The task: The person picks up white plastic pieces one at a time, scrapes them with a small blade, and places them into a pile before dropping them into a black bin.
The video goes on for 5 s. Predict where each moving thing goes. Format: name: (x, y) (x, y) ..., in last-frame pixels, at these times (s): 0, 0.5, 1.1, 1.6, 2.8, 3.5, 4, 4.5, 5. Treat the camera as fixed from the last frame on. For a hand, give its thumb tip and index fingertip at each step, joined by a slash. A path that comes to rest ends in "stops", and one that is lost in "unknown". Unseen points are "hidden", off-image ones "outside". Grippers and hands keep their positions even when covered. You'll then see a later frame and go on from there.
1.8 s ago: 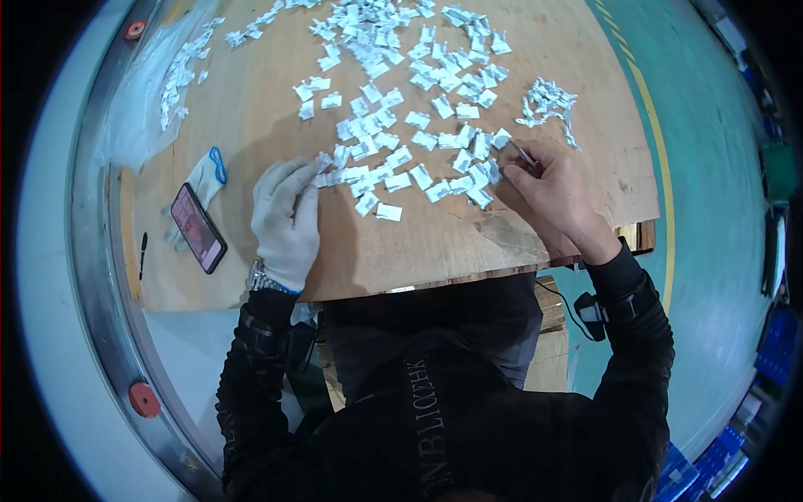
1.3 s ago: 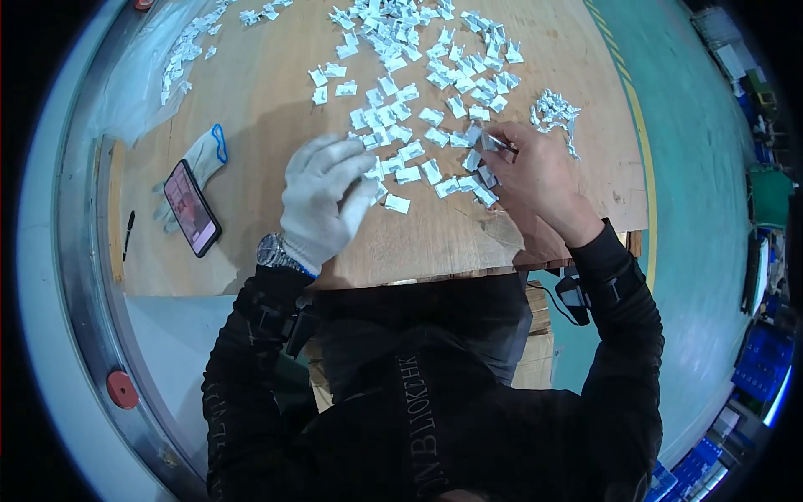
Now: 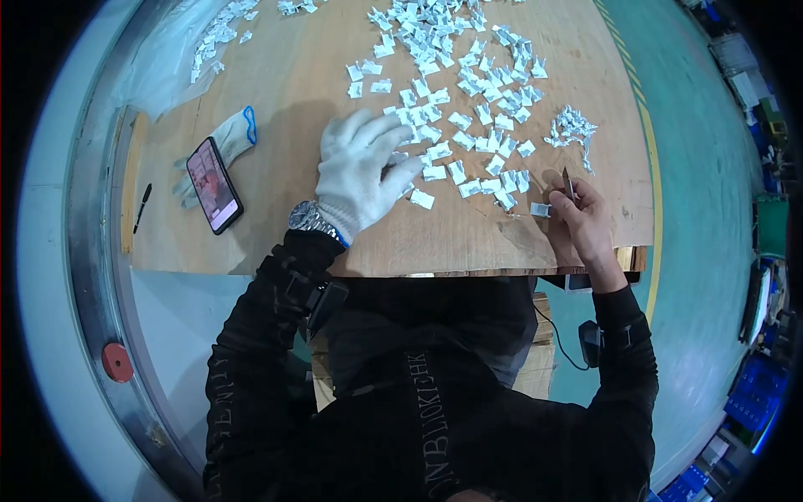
small metal blade: (568, 186) (568, 185) (558, 194) (553, 209) (553, 185) (554, 185) stops
white plastic piece: (541, 210) (541, 210) (535, 214) (533, 210) (521, 196) stops
left hand: (409, 161)/(405, 136) (416, 169)/(408, 140) (405, 157)/(399, 136) (347, 89)/(344, 75) (419, 31)/(429, 30) (388, 18)/(404, 22) (379, 28)/(400, 30) (386, 35)/(394, 30) (371, 31)/(364, 26)
right hand: (554, 193)/(554, 184) (554, 193)/(552, 188) (540, 202)/(541, 192) (533, 218)/(538, 196) (539, 196)/(537, 185) stops

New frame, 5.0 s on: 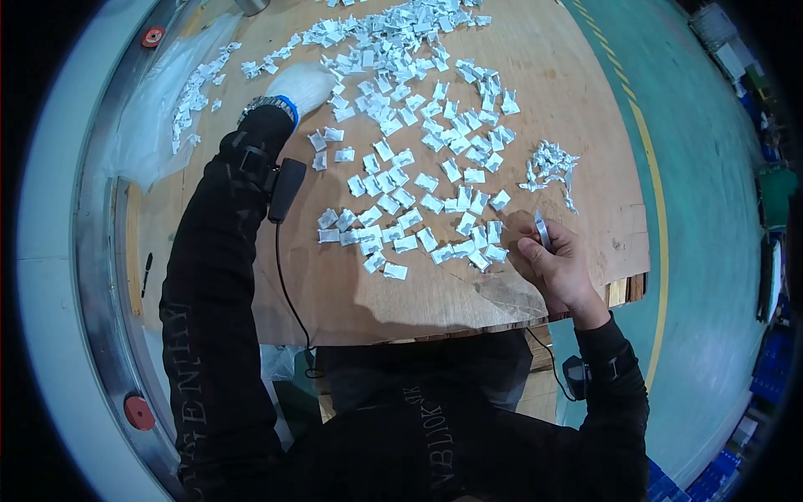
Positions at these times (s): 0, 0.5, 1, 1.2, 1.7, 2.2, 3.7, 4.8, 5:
small metal blade: (542, 228) (540, 227) (540, 224) (541, 224) (552, 223) (528, 199) (549, 240) (542, 253) (540, 268)
left hand: (334, 87)/(329, 80) (378, 97)/(379, 92) (351, 103)/(355, 91) (296, 146)/(295, 132) (281, 154)/(279, 143) (284, 151)/(282, 142) (374, 249)/(371, 241) (321, 159)/(326, 144) (317, 154)/(323, 140)
right hand: (521, 240)/(519, 233) (521, 242)/(520, 232) (521, 239)/(520, 231) (521, 239)/(518, 229) (530, 235)/(526, 224) (506, 213)/(508, 201) (527, 249)/(530, 237) (511, 261)/(514, 253) (505, 276)/(509, 263)

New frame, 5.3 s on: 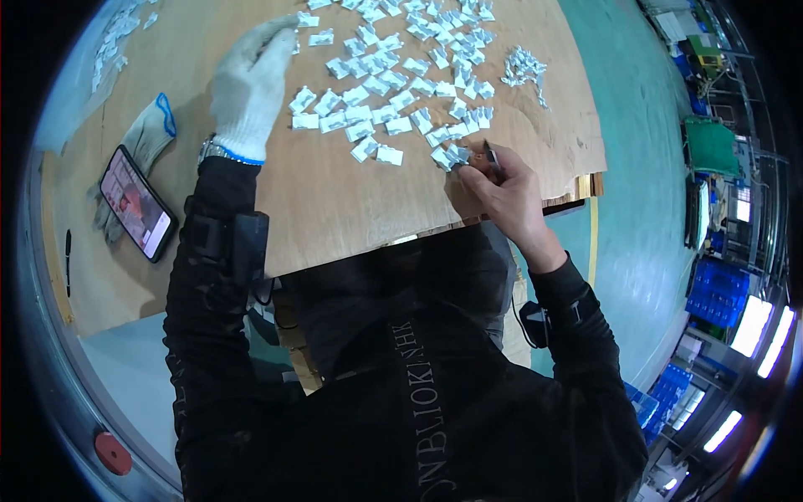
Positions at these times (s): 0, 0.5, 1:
small metal blade: (491, 157) (490, 171) (446, 194)
white plastic piece: (458, 154) (454, 160) (433, 195)
white plastic piece: (443, 159) (443, 159) (418, 193)
right hand: (468, 169)/(472, 150) (459, 181)/(472, 154) (436, 204)/(436, 174)

